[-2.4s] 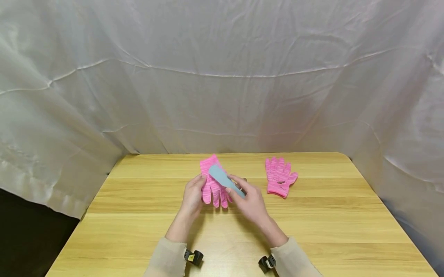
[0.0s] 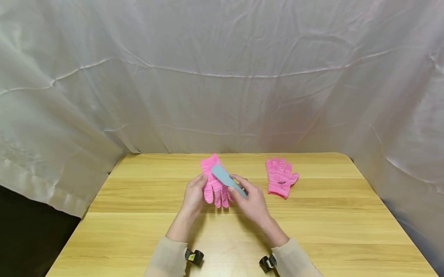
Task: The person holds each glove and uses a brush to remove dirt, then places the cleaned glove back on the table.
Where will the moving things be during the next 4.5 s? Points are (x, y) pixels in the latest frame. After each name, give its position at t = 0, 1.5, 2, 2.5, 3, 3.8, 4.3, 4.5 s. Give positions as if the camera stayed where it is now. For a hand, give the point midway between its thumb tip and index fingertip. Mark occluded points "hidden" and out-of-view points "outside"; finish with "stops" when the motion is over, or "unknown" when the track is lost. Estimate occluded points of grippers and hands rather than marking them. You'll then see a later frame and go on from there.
light blue brush: (228, 179) (230, 177) (231, 178) (231, 178) (233, 177) (234, 176) (244, 170) (248, 169)
right hand: (231, 182) (234, 180) (234, 179) (235, 179) (236, 178) (238, 177) (247, 172) (251, 171)

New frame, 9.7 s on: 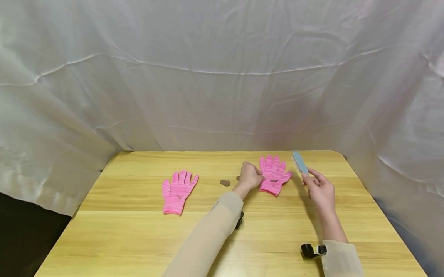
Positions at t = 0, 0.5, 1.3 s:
pink knit glove: (273, 175) (269, 175) (263, 175)
left hand: (265, 178) (261, 173) (258, 171)

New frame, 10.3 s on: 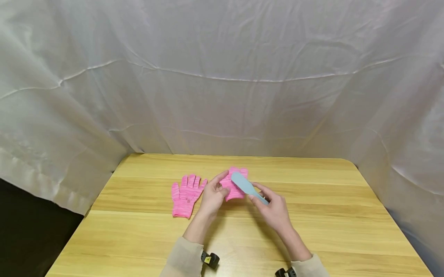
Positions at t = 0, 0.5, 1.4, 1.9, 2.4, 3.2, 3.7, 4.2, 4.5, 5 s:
light blue brush: (248, 187) (249, 187) (248, 186) (250, 187) (256, 185) (263, 180) (250, 187) (249, 187) (250, 187) (251, 185)
right hand: (251, 189) (253, 189) (251, 189) (253, 189) (260, 187) (265, 183) (252, 189) stops

